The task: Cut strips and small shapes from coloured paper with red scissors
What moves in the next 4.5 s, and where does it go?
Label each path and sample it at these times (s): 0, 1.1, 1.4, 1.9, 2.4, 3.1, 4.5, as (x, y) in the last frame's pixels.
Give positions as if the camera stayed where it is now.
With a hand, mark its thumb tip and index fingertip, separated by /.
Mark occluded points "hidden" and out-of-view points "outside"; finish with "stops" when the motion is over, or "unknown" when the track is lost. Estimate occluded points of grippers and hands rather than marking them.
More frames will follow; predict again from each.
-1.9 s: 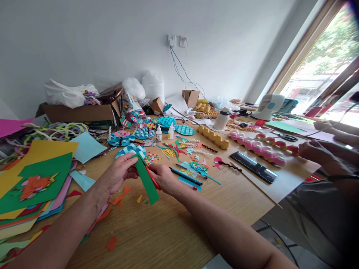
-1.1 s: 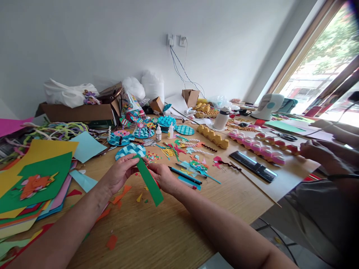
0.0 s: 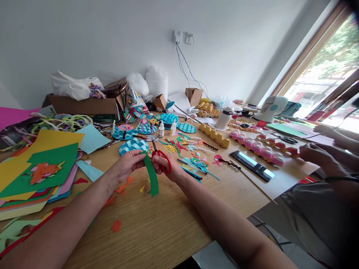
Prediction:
red scissors: (159, 157) (162, 153) (155, 160) (161, 156) (179, 143) (167, 142) (157, 155)
wide green paper strip: (151, 173) (142, 168) (140, 167) (139, 164) (137, 156) (139, 156) (121, 137)
left hand: (149, 155)/(149, 157) (140, 146)/(140, 147) (141, 146)/(142, 150) (138, 147)/(140, 149) (131, 139)/(132, 141) (134, 140)/(135, 141) (144, 147)/(144, 149)
right hand: (154, 155)/(155, 163) (153, 157)/(156, 158) (149, 168)/(151, 169) (155, 164)/(157, 163) (172, 145)/(173, 146) (158, 147)/(161, 149) (150, 155)/(158, 161)

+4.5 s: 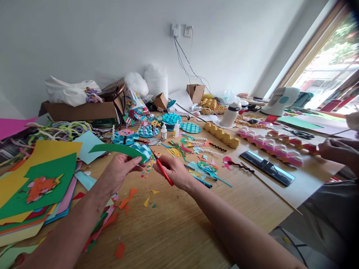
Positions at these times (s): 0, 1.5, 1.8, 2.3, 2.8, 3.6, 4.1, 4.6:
red scissors: (160, 166) (156, 173) (156, 173) (157, 174) stops
wide green paper strip: (119, 149) (121, 146) (120, 146) (125, 147) (127, 149) (131, 151) (132, 152) (134, 154)
right hand: (153, 166)/(162, 172) (152, 173)/(161, 177) (152, 173)/(161, 178) (151, 173)/(161, 179) (151, 174)/(160, 180) (148, 176)/(159, 182) (148, 175)/(159, 182) (150, 176)/(156, 182)

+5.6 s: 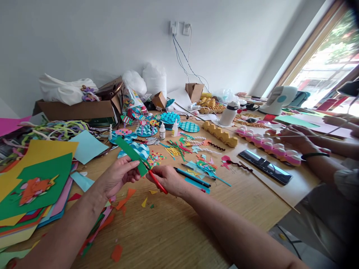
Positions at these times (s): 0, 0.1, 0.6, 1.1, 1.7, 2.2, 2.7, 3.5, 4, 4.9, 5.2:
wide green paper strip: (132, 154) (133, 154) (135, 156) (136, 159) (138, 160) (139, 161) (140, 163) (141, 168) (143, 170) (145, 173) (147, 176)

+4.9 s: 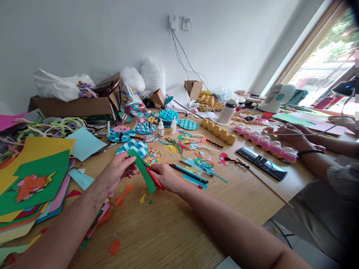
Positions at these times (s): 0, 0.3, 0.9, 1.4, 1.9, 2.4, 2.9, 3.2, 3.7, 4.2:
red scissors: (151, 174) (152, 175) (152, 174) (153, 175) (153, 175) (155, 176) (156, 171) (158, 169) (163, 154) (167, 150)
wide green paper strip: (143, 170) (145, 172) (146, 174) (148, 175) (150, 178) (152, 180) (156, 180) (157, 181) (154, 171) (162, 180)
left hand: (140, 157)/(134, 162) (143, 160)/(137, 164) (141, 158)/(135, 162) (143, 160)/(137, 163) (144, 162)/(139, 165) (144, 162)/(148, 160) (144, 161)/(145, 162) (146, 163)/(146, 163) (140, 158)/(140, 157) (149, 163)/(152, 163)
right hand: (146, 171)/(152, 180) (145, 171)/(152, 180) (145, 171)/(151, 180) (145, 170)/(153, 179) (146, 170)/(151, 178) (145, 170)/(149, 179) (145, 168)/(149, 176) (153, 165)/(152, 174) (153, 160)/(158, 159) (152, 159)/(160, 154)

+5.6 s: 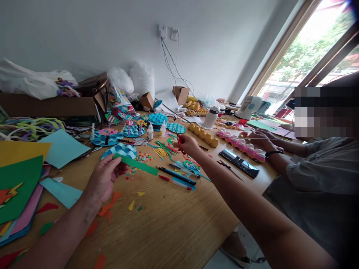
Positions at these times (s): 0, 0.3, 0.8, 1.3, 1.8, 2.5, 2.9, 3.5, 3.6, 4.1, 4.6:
red scissors: (179, 142) (156, 162) (148, 159) (150, 161) (148, 164) (144, 176) (145, 176) (144, 176) stops
wide green paper strip: (136, 164) (134, 163) (120, 151) (120, 152) (119, 149) (105, 144) (108, 147) (109, 147) (109, 147) (112, 148) (116, 150)
left hand: (125, 158)/(122, 158) (124, 156)/(122, 158) (139, 165)/(137, 167) (140, 167)/(139, 167) (140, 166)/(139, 166) (131, 159)/(131, 157) (134, 162)/(134, 161) (134, 163)/(135, 161) (134, 164)/(134, 161) (131, 160)/(128, 164) (135, 162)/(134, 164)
right hand: (170, 146)/(178, 145) (147, 172)/(153, 169) (135, 169)/(143, 165) (135, 167)/(144, 164) (134, 167)/(143, 165) (134, 177)/(146, 180) (135, 178)/(145, 179) (134, 178)/(146, 181) (134, 179)/(146, 181) (133, 179)/(145, 182) (134, 180)/(146, 185)

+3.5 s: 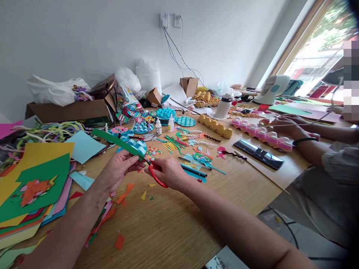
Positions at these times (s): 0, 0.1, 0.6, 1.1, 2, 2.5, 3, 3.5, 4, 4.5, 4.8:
wide green paper strip: (118, 143) (119, 143) (120, 143) (124, 145) (130, 149) (129, 149) (132, 151) (132, 151) (131, 152) (128, 151) (135, 155)
left hand: (142, 157)/(143, 155) (141, 157)/(142, 155) (139, 154)/(137, 157) (142, 156)/(142, 158) (143, 157)/(143, 161) (140, 154)/(139, 157) (143, 157)/(141, 160) (143, 158)/(141, 161) (141, 156)/(137, 160) (139, 157)/(134, 160) (143, 160)/(138, 164)
right hand: (144, 170)/(156, 173) (143, 171)/(155, 173) (143, 172)/(155, 174) (143, 172)/(155, 177) (142, 172)/(156, 178) (141, 173)/(156, 178) (142, 174)/(155, 179) (142, 173)/(154, 180) stops

